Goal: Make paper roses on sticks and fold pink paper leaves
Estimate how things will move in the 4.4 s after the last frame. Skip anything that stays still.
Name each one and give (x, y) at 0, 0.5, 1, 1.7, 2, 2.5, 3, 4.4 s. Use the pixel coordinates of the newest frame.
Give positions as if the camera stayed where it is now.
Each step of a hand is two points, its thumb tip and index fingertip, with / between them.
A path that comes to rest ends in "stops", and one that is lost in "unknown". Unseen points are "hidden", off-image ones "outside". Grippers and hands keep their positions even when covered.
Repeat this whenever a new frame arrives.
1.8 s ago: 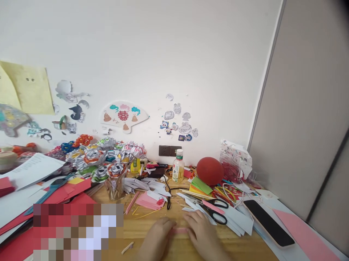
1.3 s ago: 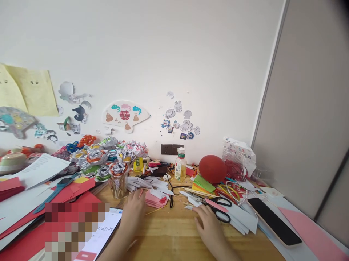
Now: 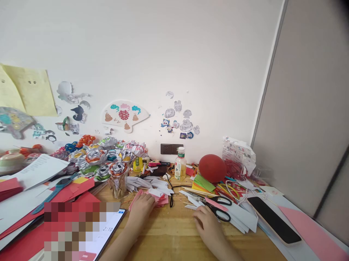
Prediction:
pink paper piece: (148, 198) (181, 217) (180, 224) stops
left hand: (153, 200)/(153, 207) (173, 223)/(174, 224) (182, 237)/(187, 239) (181, 252)/(188, 232) (182, 252)/(189, 231) (182, 253)/(189, 232) (182, 251)/(188, 232) (158, 225)/(163, 228)
right hand: (200, 219)/(192, 220) (190, 226)/(183, 213) (192, 221)/(189, 228) (193, 224)/(189, 222) (193, 223)/(188, 223) (193, 223)/(188, 221) (193, 223)/(188, 223) (200, 232)/(195, 239)

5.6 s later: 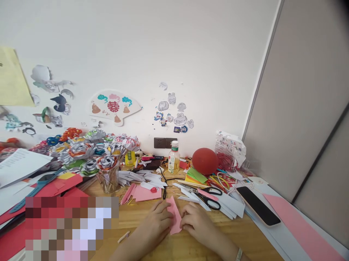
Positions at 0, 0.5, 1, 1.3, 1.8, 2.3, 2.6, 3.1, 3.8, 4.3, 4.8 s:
left hand: (171, 224)/(175, 230) (173, 227)/(174, 233) (173, 226)/(174, 232) (173, 223)/(173, 229) (175, 222)/(175, 226) (174, 220)/(173, 223) (174, 219)/(174, 222) (174, 218)/(173, 219) (176, 216)/(174, 219) (176, 218)/(173, 219) (169, 212)/(172, 209)
right hand: (181, 225)/(178, 229) (183, 224)/(179, 224) (180, 225)/(180, 224) (179, 221)/(179, 223) (178, 223)/(180, 222) (178, 221)/(180, 220) (179, 220)/(180, 220) (180, 224)/(178, 227) (181, 239)/(176, 231) (189, 222)/(188, 223) (182, 236)/(179, 236)

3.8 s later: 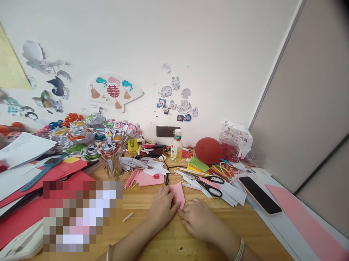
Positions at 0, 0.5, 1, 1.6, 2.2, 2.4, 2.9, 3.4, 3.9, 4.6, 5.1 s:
pink paper piece: (178, 196) (178, 197) (178, 197) (181, 201) (179, 203) (178, 206) (178, 205) (178, 202) stops
left hand: (178, 200)/(175, 202) (177, 202)/(175, 203) (171, 196)/(174, 193) (173, 211)/(175, 212) (171, 208)/(175, 213) (171, 213)/(175, 216) (175, 229)/(176, 219) (173, 216)/(174, 220) (178, 212)/(173, 213) (175, 207)/(173, 209) (177, 207)/(174, 208)
right hand: (182, 220)/(178, 214) (190, 206)/(189, 207) (183, 218)/(180, 218) (190, 205)/(185, 201) (181, 213)/(181, 211) (180, 216)/(183, 212) (181, 213)/(185, 211) (183, 208)/(185, 208) (181, 212)/(183, 210) (181, 208)/(184, 208) (183, 211)/(180, 215)

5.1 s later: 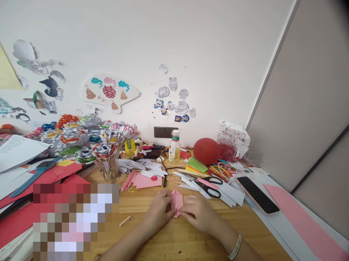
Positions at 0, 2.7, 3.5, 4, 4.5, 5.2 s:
right hand: (181, 214)/(178, 218) (187, 209)/(187, 209) (185, 204)/(186, 207) (185, 203)/(185, 206) (186, 201)/(186, 205) (180, 205)/(179, 207)

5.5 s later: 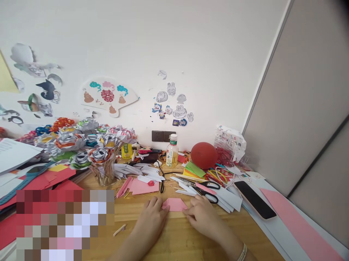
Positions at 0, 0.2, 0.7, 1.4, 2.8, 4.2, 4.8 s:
pink paper piece: (174, 204) (174, 205) (173, 205) (176, 220) (171, 206) stops
left hand: (164, 212)/(167, 212) (161, 214)/(166, 211) (161, 213)/(163, 212) (169, 217)/(174, 205) (162, 208)/(162, 213) (161, 204)/(160, 208) (161, 206)/(157, 207)
right hand: (186, 212)/(184, 217) (186, 212)/(184, 218) (186, 217)/(186, 222) (178, 213)/(171, 209) (179, 209)/(179, 210) (172, 213)/(167, 209) (182, 211)/(176, 211)

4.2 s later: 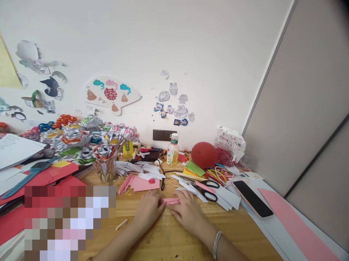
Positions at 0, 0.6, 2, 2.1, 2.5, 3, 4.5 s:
pink paper piece: (171, 202) (171, 202) (171, 201) (170, 203) (171, 202) (168, 202) (129, 180)
left hand: (162, 201)/(161, 205) (161, 203)/(158, 204) (168, 206)/(169, 205) (173, 219)/(171, 201) (161, 229)/(164, 204) (158, 201)/(159, 204) (139, 190)/(142, 191)
right hand: (172, 210)/(167, 206) (182, 208)/(176, 209) (175, 199)/(174, 199) (175, 206)/(170, 198) (183, 210)/(178, 199) (179, 209)/(175, 202) (186, 200)/(182, 206)

